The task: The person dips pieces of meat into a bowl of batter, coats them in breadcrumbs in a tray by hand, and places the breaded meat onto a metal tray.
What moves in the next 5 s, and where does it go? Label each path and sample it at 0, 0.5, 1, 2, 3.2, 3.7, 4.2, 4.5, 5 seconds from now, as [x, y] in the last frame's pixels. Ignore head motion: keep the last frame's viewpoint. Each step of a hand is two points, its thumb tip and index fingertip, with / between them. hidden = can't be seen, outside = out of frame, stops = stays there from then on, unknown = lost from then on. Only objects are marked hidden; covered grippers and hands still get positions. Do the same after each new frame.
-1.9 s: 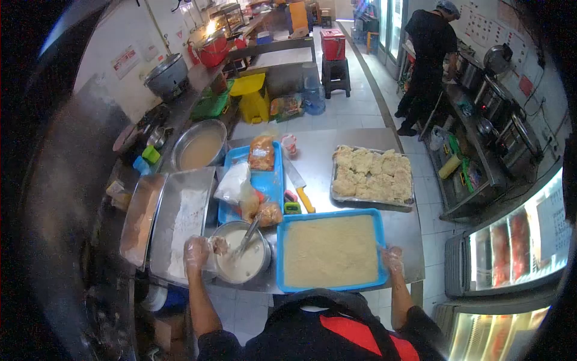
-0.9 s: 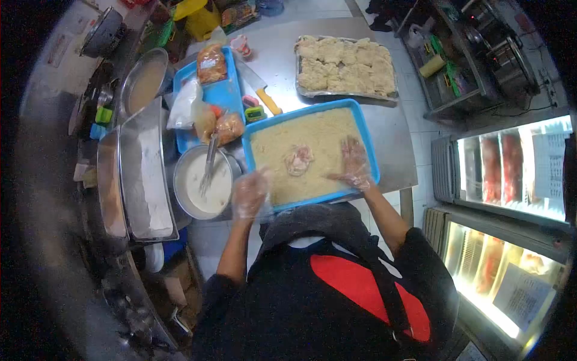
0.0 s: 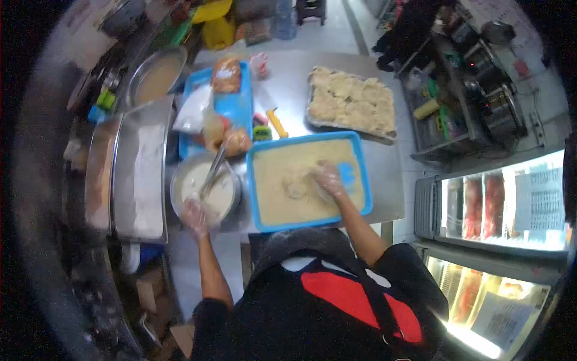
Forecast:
battered meat piece: [294, 187] [294, 187] [294, 187] [294, 187] [294, 187] [302, 183] [308, 180] [312, 179] [320, 175]
left hand: [189, 204]/[192, 202] [189, 196]/[190, 194] [200, 203]/[197, 200] [197, 199]/[194, 199] stops
right hand: [311, 174]/[320, 161] [306, 175]/[319, 159] [323, 187]/[334, 170] [312, 168]/[323, 161] [296, 163]/[299, 150] [277, 187]/[283, 161] [300, 178]/[313, 173] [303, 192]/[314, 165] [320, 175]/[322, 161]

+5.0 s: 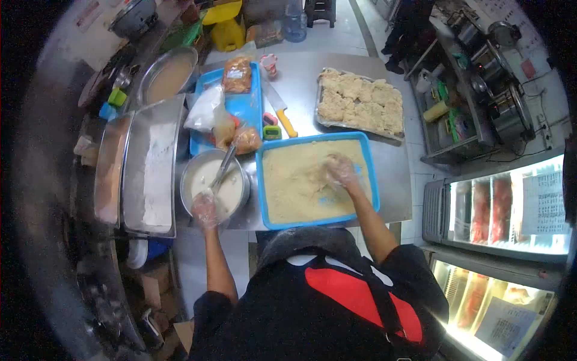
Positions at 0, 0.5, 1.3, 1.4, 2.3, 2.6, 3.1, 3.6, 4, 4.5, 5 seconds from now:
battered meat piece: [328, 173] [324, 172] [317, 170] [322, 167] [349, 139] [369, 121] [390, 115] [390, 115] hidden hidden hidden
left hand: [207, 195]/[205, 195] [206, 195]/[206, 196] [212, 200]/[210, 199] [210, 199]/[208, 198] [209, 198]/[205, 196] [216, 201]/[207, 196] [209, 195]/[207, 195] [205, 199]/[205, 197] [201, 197]/[199, 195] [210, 207]/[206, 204] [223, 191]/[204, 191]
right hand: [329, 174]/[331, 160] [301, 177]/[312, 154] [321, 174]/[323, 160] [326, 171]/[328, 159] [351, 138]/[351, 131] [382, 115]/[377, 110] [385, 128]/[388, 122] [381, 135]/[385, 129] [378, 175]/[383, 168] [376, 170]/[377, 169] [235, 224]/[231, 217]

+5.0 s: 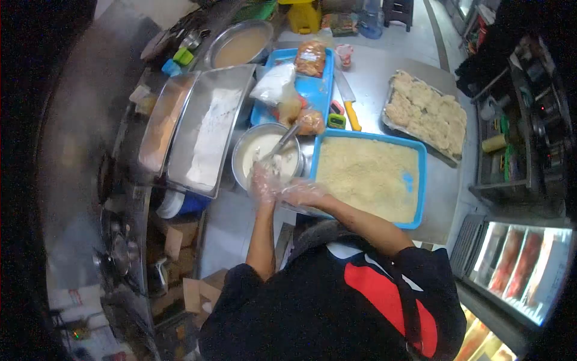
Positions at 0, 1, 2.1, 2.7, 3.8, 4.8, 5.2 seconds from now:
left hand: [276, 166]/[258, 161] [271, 183]/[268, 180] [279, 180]/[276, 180] [276, 170]/[274, 169] [284, 164]/[282, 165] [263, 170]/[261, 165] [259, 170]/[256, 167]
right hand: [280, 200]/[277, 192] [417, 187]/[415, 186] [428, 207]/[429, 204] stops

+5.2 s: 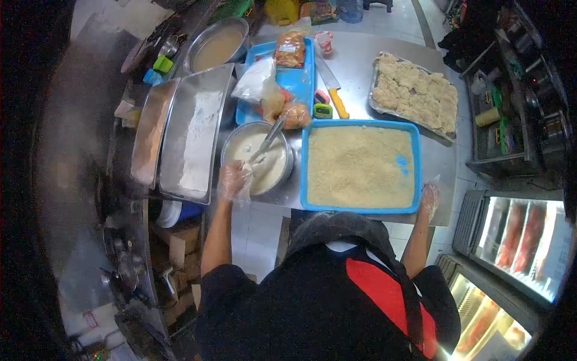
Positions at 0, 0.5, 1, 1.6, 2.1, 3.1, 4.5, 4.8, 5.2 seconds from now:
long battered meat piece: [252, 166] [249, 166] [254, 169] [256, 170] [252, 171] [244, 164] [242, 159] [248, 162] [332, 168]
blue tray of breadcrumbs: [361, 166] [361, 166] [361, 166] [361, 166] [361, 166] [361, 166] [373, 168] [375, 169] [367, 168]
left hand: [248, 171]/[245, 169] [235, 167]/[230, 167] [249, 172]/[242, 170] [245, 164]/[244, 163] [242, 164]/[237, 161] [230, 159]/[230, 160] [232, 159]/[234, 153] [240, 164]/[243, 161] [327, 164]/[324, 165]
right hand: [428, 187]/[428, 187] [425, 186]/[427, 183] [425, 186]/[426, 184] [427, 183]/[428, 181] [428, 181]/[427, 182] [426, 184]/[427, 183] [426, 182]/[428, 173] [428, 185]/[432, 175] [421, 186]/[426, 178]

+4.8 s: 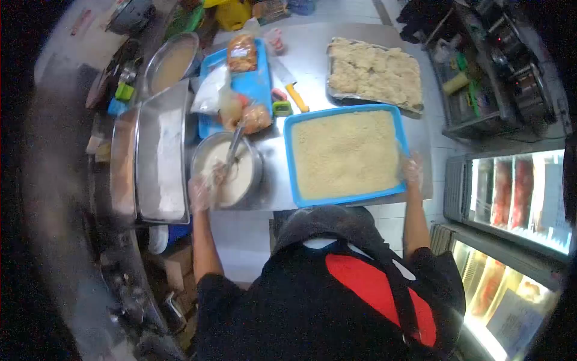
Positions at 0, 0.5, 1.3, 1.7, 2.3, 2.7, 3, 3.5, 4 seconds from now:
long battered meat piece: [218, 174] [300, 163] [326, 161] [326, 161] [326, 161] [326, 161] [326, 161] [326, 161] hidden
left hand: [211, 177]/[213, 173] [293, 161]/[290, 163] [224, 178]/[223, 173] [225, 175]/[222, 175] [223, 178]/[221, 177] [221, 181]/[219, 181] [220, 181]/[219, 178] stops
right hand: [404, 161]/[406, 150] [396, 163]/[400, 155] [373, 113]/[365, 106] [461, 100]/[446, 76] [500, 132]/[486, 97] [509, 118]/[496, 76] [497, 92]/[485, 60] [354, 115]/[354, 109] [334, 147]/[335, 140]

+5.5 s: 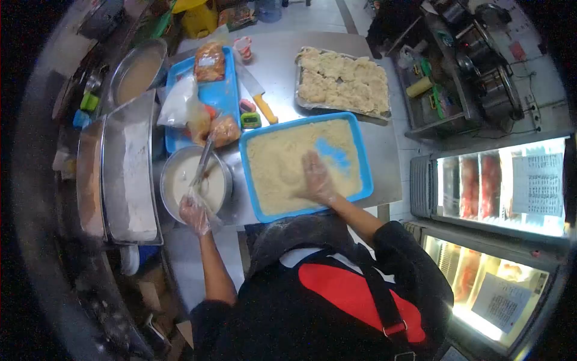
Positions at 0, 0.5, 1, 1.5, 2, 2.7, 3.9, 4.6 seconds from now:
long battered meat piece: hidden hidden [293, 168] [304, 177] [307, 174] [313, 170] hidden hidden
left hand: [193, 196]/[191, 194] [194, 193]/[193, 193] [193, 194]/[193, 193] [193, 194]/[192, 191] [194, 196]/[193, 193] [193, 193]/[195, 193] [178, 193]/[179, 193] [183, 178]/[181, 179]
right hand: [294, 191]/[307, 156] [273, 183]/[283, 154] [296, 175]/[294, 157] [321, 177]/[326, 162] [283, 174]/[290, 151] [317, 161]/[322, 160] [364, 162]/[369, 156] [358, 160]/[363, 155]

